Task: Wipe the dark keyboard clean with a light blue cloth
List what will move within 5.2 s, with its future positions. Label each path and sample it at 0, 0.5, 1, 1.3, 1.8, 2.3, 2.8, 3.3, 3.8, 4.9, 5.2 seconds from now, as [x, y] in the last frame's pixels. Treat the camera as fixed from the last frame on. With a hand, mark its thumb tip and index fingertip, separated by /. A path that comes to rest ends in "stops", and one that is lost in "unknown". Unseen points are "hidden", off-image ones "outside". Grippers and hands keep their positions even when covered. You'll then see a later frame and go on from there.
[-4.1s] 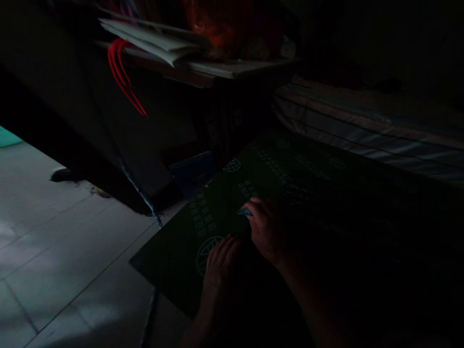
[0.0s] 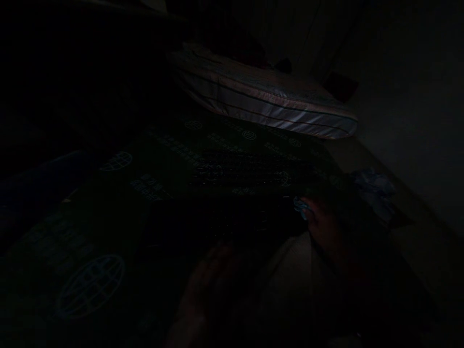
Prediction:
light blue cloth: [302, 207] [310, 238] [288, 229] [291, 228] [190, 257] [185, 258] [156, 260] [138, 255] hidden [145, 214] [162, 210]
right hand: [307, 210]/[299, 200] [320, 244]/[303, 233] [300, 237]/[290, 225] [299, 241]/[290, 227] [217, 262]/[200, 251] [214, 258]/[196, 250] [176, 260]/[163, 257] [153, 259]/[138, 256] [124, 274]/[135, 277] [154, 214]/[146, 218] [169, 211]/[161, 213]

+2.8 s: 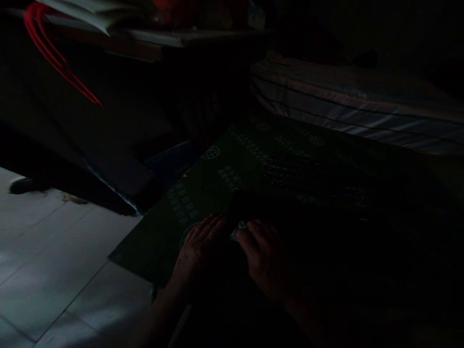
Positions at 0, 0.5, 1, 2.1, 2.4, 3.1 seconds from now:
light blue cloth: [239, 231] [228, 223] hidden [228, 192] [239, 192] [272, 197]
left hand: [224, 241]/[226, 221] [221, 243]/[224, 223] [229, 261]/[235, 247] [239, 241]/[232, 219] [238, 241]/[232, 218] [235, 241]/[230, 215]
right hand: [253, 237]/[243, 231] [238, 230]/[227, 223] [219, 233]/[222, 238] [235, 194]/[228, 195] [245, 194]/[238, 195] [281, 201]/[270, 201]

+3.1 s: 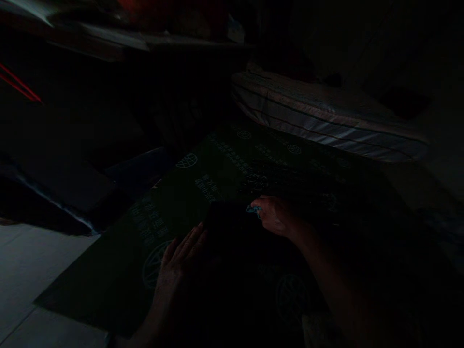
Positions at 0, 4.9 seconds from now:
light blue cloth: [253, 209] [342, 259]
right hand: [261, 213]/[251, 213] [342, 269]/[342, 255]

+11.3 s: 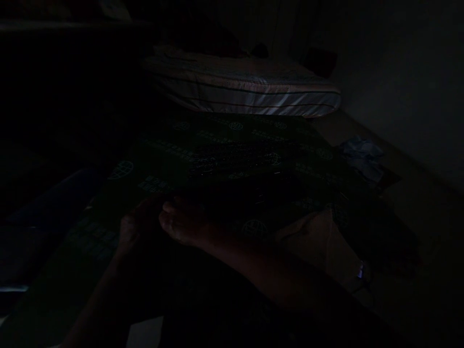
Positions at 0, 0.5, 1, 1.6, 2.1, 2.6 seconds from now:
light blue cloth: hidden hidden [194, 224] [191, 209] [189, 205] [208, 197]

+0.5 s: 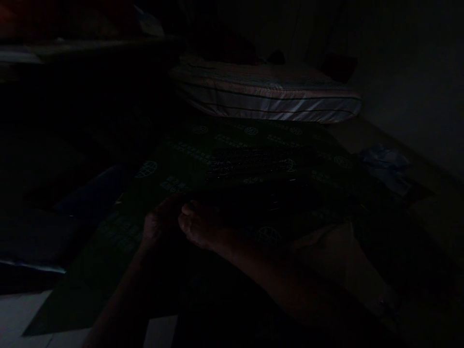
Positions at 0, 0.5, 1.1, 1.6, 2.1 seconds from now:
light blue cloth: hidden [210, 224] [208, 209] [206, 206] [224, 199]
right hand: [184, 224]/[184, 226] [215, 233]/[212, 236] [215, 216]/[211, 221] [209, 211]/[208, 215] [232, 206]/[227, 208]

